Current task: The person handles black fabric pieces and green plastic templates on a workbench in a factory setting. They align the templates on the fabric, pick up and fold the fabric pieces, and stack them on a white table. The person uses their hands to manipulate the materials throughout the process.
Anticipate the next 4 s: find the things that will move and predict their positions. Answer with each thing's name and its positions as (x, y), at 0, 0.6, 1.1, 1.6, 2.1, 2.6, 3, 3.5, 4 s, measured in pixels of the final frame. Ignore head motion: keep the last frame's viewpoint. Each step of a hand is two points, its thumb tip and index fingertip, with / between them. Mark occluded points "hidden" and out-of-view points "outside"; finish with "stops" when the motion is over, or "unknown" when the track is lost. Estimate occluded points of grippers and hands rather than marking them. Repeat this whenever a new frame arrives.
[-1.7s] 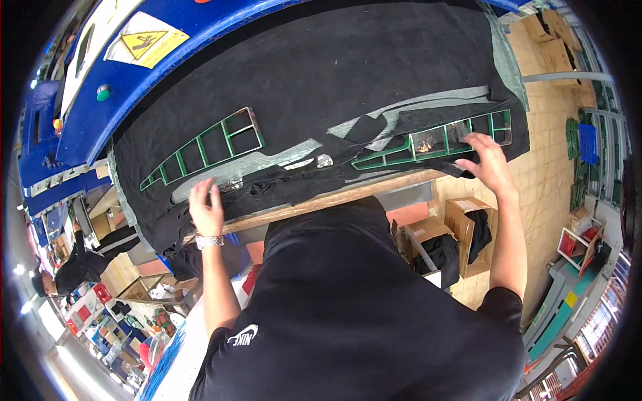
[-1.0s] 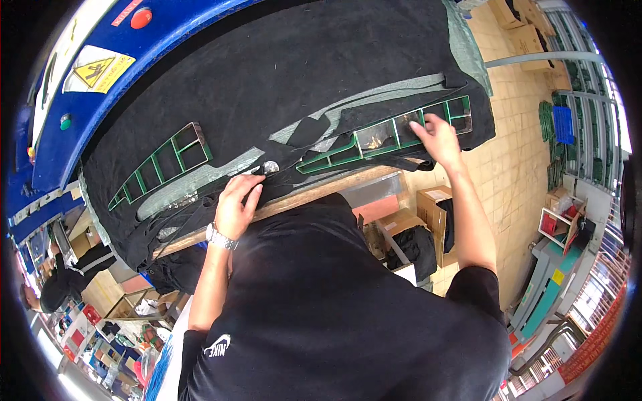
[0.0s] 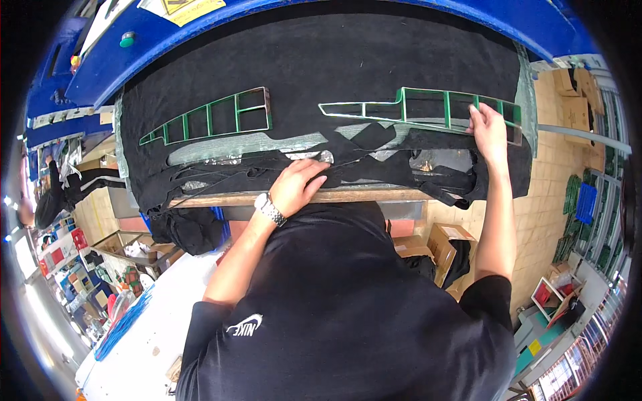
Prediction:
green ladder-shaped cutting template: (431, 109) (449, 162) (457, 162) (497, 146) (341, 60) (350, 90) (352, 95) (366, 99) (358, 95)
left hand: (323, 179)/(327, 166) (314, 188)/(318, 175) (303, 188)/(312, 174) (266, 140)/(260, 97) (279, 134)/(265, 86) (283, 135)/(270, 87) (282, 134)/(272, 86) (280, 132)/(270, 85) (272, 131)/(265, 84)
right hand: (472, 109)/(472, 119) (481, 154)/(482, 159) (481, 145)/(482, 168) (536, 139)/(550, 137) (397, 97)/(365, 51) (381, 111)/(350, 83) (378, 113)/(348, 85) (451, 110)/(468, 84) (460, 100)/(470, 92)

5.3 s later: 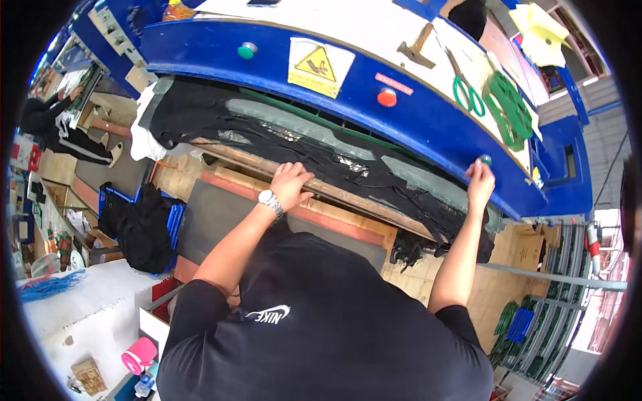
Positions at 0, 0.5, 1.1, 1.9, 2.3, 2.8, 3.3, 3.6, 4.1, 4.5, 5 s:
green ladder-shaped cutting template: hidden hidden hidden (373, 201) (390, 257) (369, 268) stops
green ladder-shaped cutting template: hidden hidden hidden (252, 165) (253, 167) (253, 167) (253, 167) (253, 167) (253, 167) (247, 159) (288, 131)
long black fabric strip: hidden hidden hidden hidden (395, 219) (389, 227) (263, 213) (189, 184) (178, 162) (173, 152) (173, 152)
sliding cutting board covered in black fabric: (321, 155) (338, 145) (331, 133) (302, 182) stops
left hand: (310, 195)/(312, 176) (321, 171)/(324, 152) (323, 170)/(319, 151) (310, 181)/(310, 176) (334, 198)/(335, 184) (370, 224)/(374, 207) (208, 198)/(205, 189) (141, 203)/(140, 199) (131, 205)/(132, 204) (182, 154)/(188, 151) (226, 153)/(216, 158)
right hand: (475, 160)/(469, 170) (404, 202)/(415, 189) (397, 204)/(411, 192) (385, 224)/(392, 189) (401, 277)/(408, 241) (392, 246)/(407, 211) (352, 225)/(362, 223) (258, 132)/(269, 131) (218, 107)/(223, 97) (253, 178)/(256, 144) (300, 153)/(302, 118)

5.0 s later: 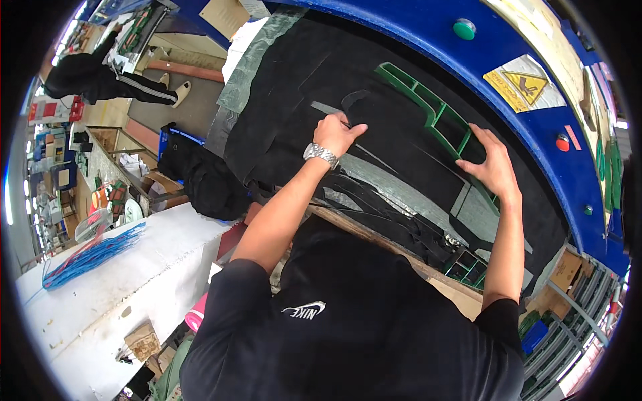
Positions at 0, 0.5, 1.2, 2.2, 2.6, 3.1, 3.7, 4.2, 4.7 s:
long black fabric strip: (281, 105) (281, 105) (281, 105) (281, 105) (281, 105) (259, 115) (214, 193) (298, 270) (303, 311)
long black fabric strip: (391, 152) (378, 161) (279, 170) (270, 138) (284, 137) (256, 119) (207, 204) (298, 279) (304, 315)
left hand: (363, 127)/(346, 128) (375, 138)/(375, 133) (275, 153)/(281, 147) (231, 178)/(234, 174) (242, 184)/(244, 180) (237, 146)/(230, 124) (258, 219)/(253, 202) (335, 289)/(332, 279) (346, 325)/(340, 319)
right hand: (465, 164)/(472, 125) (410, 163)/(417, 95) (294, 161)/(264, 137) (335, 61)/(343, 62) (335, 61)/(347, 57) (285, 49)/(292, 37) (131, 256)/(110, 261) (189, 273)/(174, 266) (203, 310)/(196, 305)

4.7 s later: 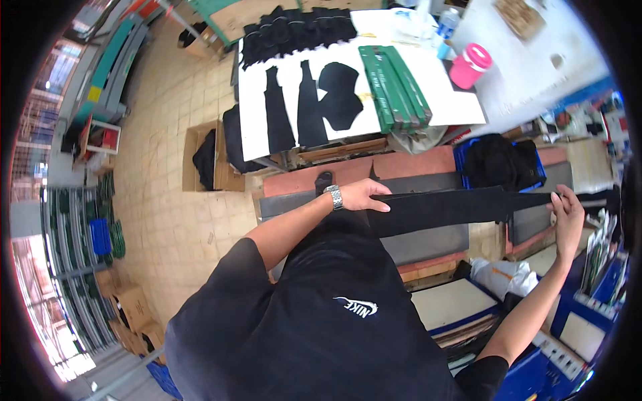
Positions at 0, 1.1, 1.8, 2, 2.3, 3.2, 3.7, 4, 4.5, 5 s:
long black fabric strip: (451, 209) (314, 114) (311, 114) hidden hidden hidden hidden hidden hidden hidden
long black fabric strip: (451, 209) (314, 114) (311, 114) hidden hidden hidden hidden hidden hidden hidden
stack of black fabric strips: (310, 110) (310, 110) (310, 110) (310, 110) (308, 112) (332, 70) (336, 72) (338, 70) (340, 80) (341, 84)
left hand: (387, 209)/(391, 204) (308, 165)/(310, 164) (301, 164)/(303, 168) (299, 135)/(300, 137) (297, 119)/(297, 119) (344, 93)/(344, 100) (330, 64)/(339, 73) (310, 66)/(336, 71) (313, 58)/(341, 66) (322, 64)/(336, 71)
right hand: (552, 193)/(554, 185) (318, 55)/(321, 54) (318, 77)/(324, 75) (305, 93)/(317, 85) (303, 96)/(310, 89) (318, 32)/(320, 26) (323, 38)/(327, 22) (338, 67)/(341, 44) (349, 97)/(356, 71) (352, 102)/(343, 93)

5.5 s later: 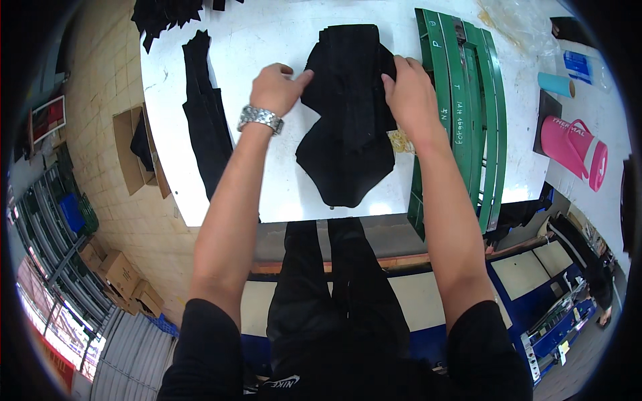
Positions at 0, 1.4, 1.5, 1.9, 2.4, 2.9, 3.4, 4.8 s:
stack of black fabric strips: (353, 80) (298, 98) (298, 98) (309, 98) (307, 101) (312, 98) (288, 116) (395, 110)
rounded black fabric piece: (349, 80) (296, 95) (297, 96) (308, 96) (306, 98) (312, 95) (286, 111) (400, 101)
yellow rubber band: hidden (329, 72) (329, 72) (329, 72) (329, 72) (329, 72) (329, 72) (447, 103)
left hand: (310, 73)/(288, 73) (293, 105)/(288, 106) (294, 104)/(291, 105) (316, 94)/(312, 94) (305, 90)/(286, 85) (333, 92)/(294, 97) (290, 109)/(284, 101) (411, 115)/(399, 92)
right hand: (389, 75)/(399, 65) (309, 106)/(307, 103) (311, 107)/(310, 106) (328, 117)/(320, 101) (329, 112)/(331, 85) (339, 121)/(343, 93) (301, 123)/(308, 112) (457, 111)/(460, 101)

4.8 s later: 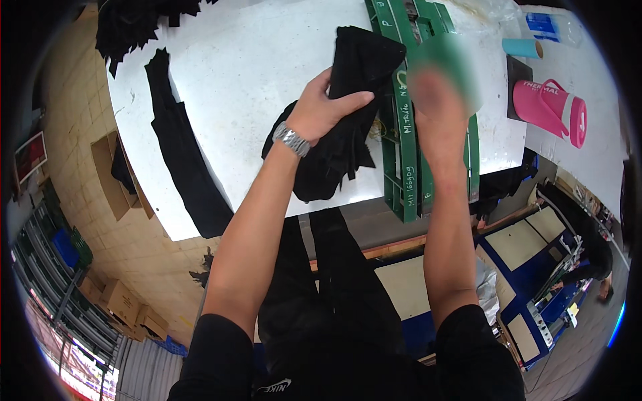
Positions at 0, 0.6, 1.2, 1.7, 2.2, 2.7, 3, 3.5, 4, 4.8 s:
stack of black fabric strips: (353, 95) (303, 121) (260, 147) (263, 138) (266, 18) hidden hidden hidden hidden hidden
stack of black fabric strips: (183, 150) (183, 150) (183, 150) (183, 150) (183, 150) (183, 150) (183, 150) (183, 150) (198, 158) (201, 151)
rounded black fabric piece: (356, 85) (303, 111) (261, 141) (260, 130) (266, 18) hidden hidden hidden hidden hidden
rounded black fabric piece: (306, 165) (306, 165) (306, 165) (306, 165) (306, 165) (306, 165) (309, 153) (235, 180) stops
yellow rubber band: (403, 78) (342, 130) (228, 173) (270, 152) (259, 24) hidden hidden hidden hidden hidden
left hand: (369, 97)/(356, 77) (304, 126)/(306, 112) (269, 162)/(256, 120) (264, 142)/(253, 117) (226, 180)/(222, 139) (273, 175)/(258, 161) (293, 155)/(281, 154) (209, 177)/(195, 170) (210, 190)/(192, 181) (245, 210)/(249, 192)
right hand: (416, 85)/(418, 75) (359, 130)/(358, 107) (240, 239)/(198, 166) (270, 161)/(284, 116) (270, 18)/outside (305, 58)/(306, 39) (326, 112)/(327, 95) (220, 110)/(228, 88) (177, 116)/(187, 88) (159, 101)/(170, 55)

